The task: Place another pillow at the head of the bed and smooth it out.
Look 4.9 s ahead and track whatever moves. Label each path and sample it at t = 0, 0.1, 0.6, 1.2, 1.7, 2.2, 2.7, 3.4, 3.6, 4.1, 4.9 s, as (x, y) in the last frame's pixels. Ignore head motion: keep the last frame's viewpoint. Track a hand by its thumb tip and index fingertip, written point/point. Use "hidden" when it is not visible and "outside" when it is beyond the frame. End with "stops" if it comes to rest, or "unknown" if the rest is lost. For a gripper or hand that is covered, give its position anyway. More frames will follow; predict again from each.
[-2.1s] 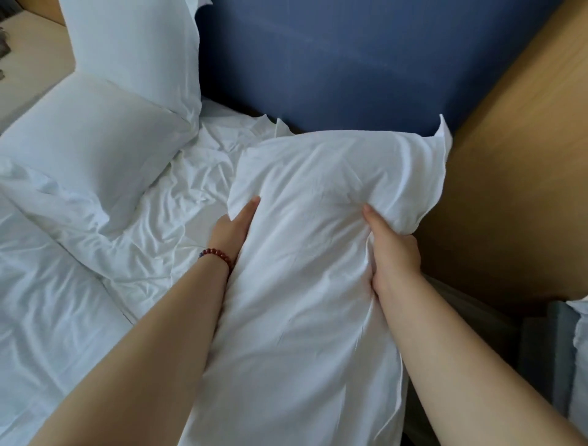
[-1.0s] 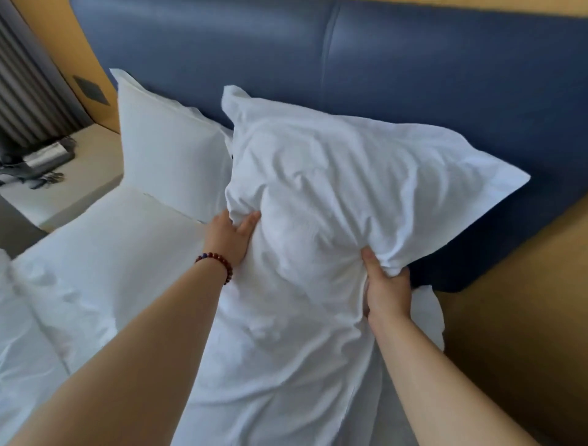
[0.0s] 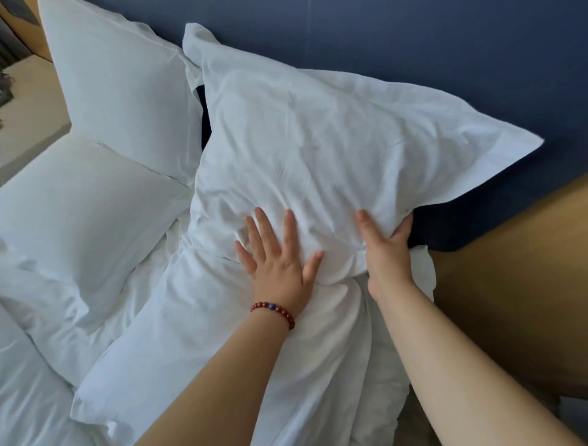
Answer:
white pillow: (280, 257) (280, 254) (277, 255) (269, 263) (275, 230) (282, 235) (274, 264) (282, 278) (282, 287) (282, 292) (261, 295)
left hand: (318, 248)/(283, 212) (316, 244)/(280, 208) (296, 250)/(272, 219) (265, 246)/(237, 229) (283, 209)/(253, 191) (285, 261)/(260, 237) (261, 355)/(236, 318) outside outside outside outside
right hand: (356, 210)/(403, 197) (352, 213)/(395, 200) (328, 227)/(348, 200) (288, 168)/(320, 145) (304, 127)/(355, 110) (283, 248)/(267, 204) (278, 310)/(272, 275) (313, 444)/(331, 428) outside outside outside

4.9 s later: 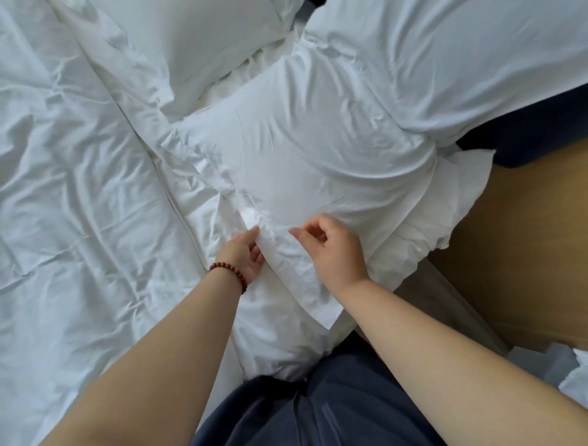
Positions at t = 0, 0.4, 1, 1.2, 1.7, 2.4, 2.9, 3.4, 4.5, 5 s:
white pillow: (367, 97) (359, 92) (361, 88) (360, 83) (350, 106) (336, 89) (343, 90) (351, 87) (346, 68) (376, 73)
left hand: (260, 228)/(262, 230) (234, 197)/(245, 201) (195, 172)/(199, 171) (191, 156)/(193, 161) (170, 118)/(173, 146) (160, 125)/(157, 129) (219, 45)/(205, 39) (295, 36)/(290, 49) outside (348, 8)/(326, 12)
right hand: (292, 228)/(304, 237) (266, 181)/(270, 149) (266, 174)/(269, 151) (260, 139)/(260, 120) (243, 76)/(257, 83) (247, 67)/(264, 65) (265, 49)/(272, 47) (303, 24)/(309, 30) outside (401, 14)/outside

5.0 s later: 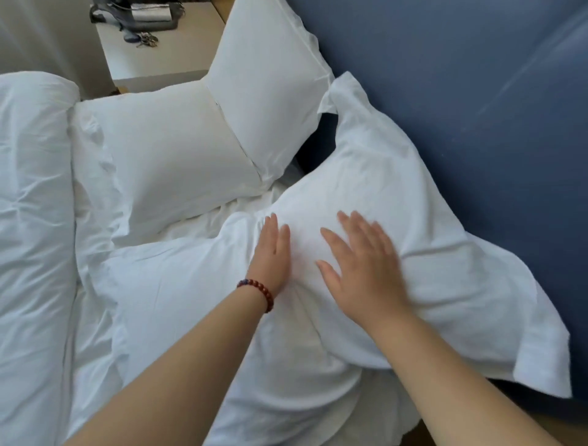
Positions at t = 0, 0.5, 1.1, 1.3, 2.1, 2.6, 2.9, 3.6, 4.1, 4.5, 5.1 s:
white pillow: (299, 294) (299, 306) (310, 301) (309, 294) (303, 292) (304, 283) (305, 289) (312, 299) (318, 286) (308, 275) (306, 274)
left hand: (285, 227)/(273, 214) (284, 301)/(265, 270) (282, 298)/(265, 266) (279, 282)/(269, 250) (274, 243)/(301, 249) (265, 237)/(301, 235) (278, 280)/(318, 281) (282, 297)/(339, 306) (298, 278)/(357, 287) (279, 257)/(335, 272) (245, 205)/(303, 213)
right hand: (324, 258)/(329, 232) (354, 252)/(421, 195) (387, 214)/(428, 196) (396, 197)/(442, 183) (360, 222)/(398, 196) (357, 209)/(393, 187) (360, 223)/(396, 201) (361, 240)/(399, 213) (380, 219)/(414, 201) (358, 204)/(391, 183) (367, 214)/(392, 170)

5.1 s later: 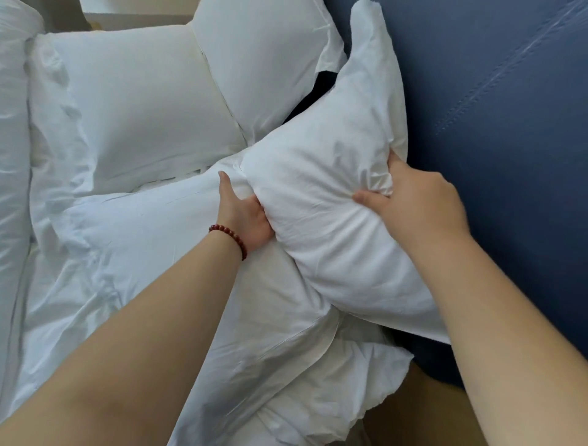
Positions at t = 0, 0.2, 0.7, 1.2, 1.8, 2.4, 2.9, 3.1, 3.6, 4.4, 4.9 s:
white pillow: (285, 248) (286, 251) (283, 252) (278, 256) (284, 269) (286, 264) (288, 267) (288, 268) (289, 268) (285, 252) (285, 252)
left hand: (223, 168)/(287, 184) (228, 165)/(295, 189) (244, 230)/(296, 241) (266, 272)/(317, 296) (265, 332)/(308, 344) (335, 359)/(335, 361) (319, 369)/(319, 361) (317, 375)/(315, 368) (325, 372)/(325, 367) (358, 386)/(364, 387) (356, 358)/(370, 359)
right hand: (356, 188)/(388, 142) (352, 197)/(379, 165) (354, 235)/(409, 178) (356, 313)/(397, 268) (373, 417)/(407, 370) (367, 352)/(369, 346) (380, 337)/(371, 340) (380, 339)/(373, 333) (367, 342)/(367, 347) (435, 377)/(430, 375) (466, 387)/(458, 352)

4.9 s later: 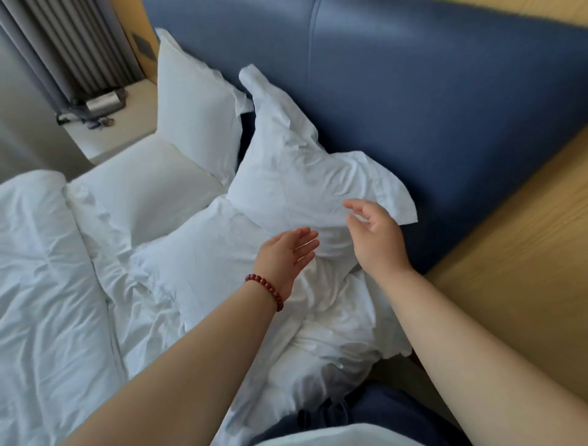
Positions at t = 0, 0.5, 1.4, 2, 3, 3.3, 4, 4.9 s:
white pillow: (266, 230) (272, 238) (279, 242) (271, 244) (258, 239) (261, 234) stops
left hand: (300, 233)/(311, 233) (360, 170)/(362, 150) (349, 176)/(341, 167) (308, 147)/(308, 148) (262, 88)/(260, 93) (262, 95)/(267, 86) (262, 70)/(262, 74) (258, 76)/(264, 83)
right hand: (351, 212)/(343, 200) (380, 203)/(382, 178) (440, 211)/(438, 214) (343, 164)/(345, 164) (301, 127)/(307, 137) (307, 119)/(320, 130) (317, 118)/(326, 136) (317, 129)/(316, 145)

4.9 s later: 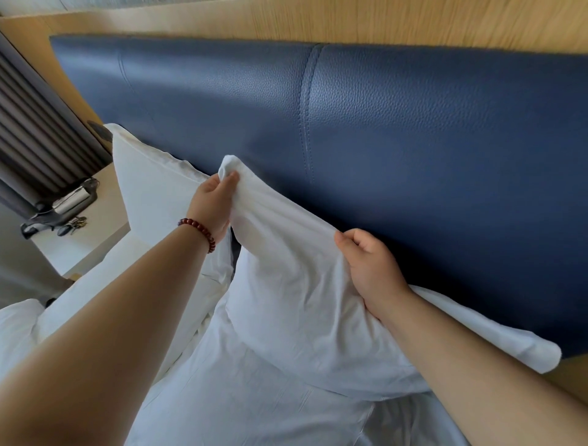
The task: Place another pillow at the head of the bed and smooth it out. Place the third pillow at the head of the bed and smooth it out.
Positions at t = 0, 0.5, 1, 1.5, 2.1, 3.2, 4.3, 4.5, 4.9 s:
white pillow: (289, 368) (289, 370) (291, 371) (296, 370) (327, 386) (321, 435) hidden hidden hidden
left hand: (236, 173)/(247, 180) (249, 194)/(241, 202) (302, 227)/(302, 227) (277, 216)/(272, 201) (306, 221)/(297, 215) outside outside unknown
right hand: (335, 233)/(339, 253) (317, 261)/(317, 235) (314, 272)/(325, 240) (373, 295)/(393, 277) (431, 303)/(439, 274) outside unknown

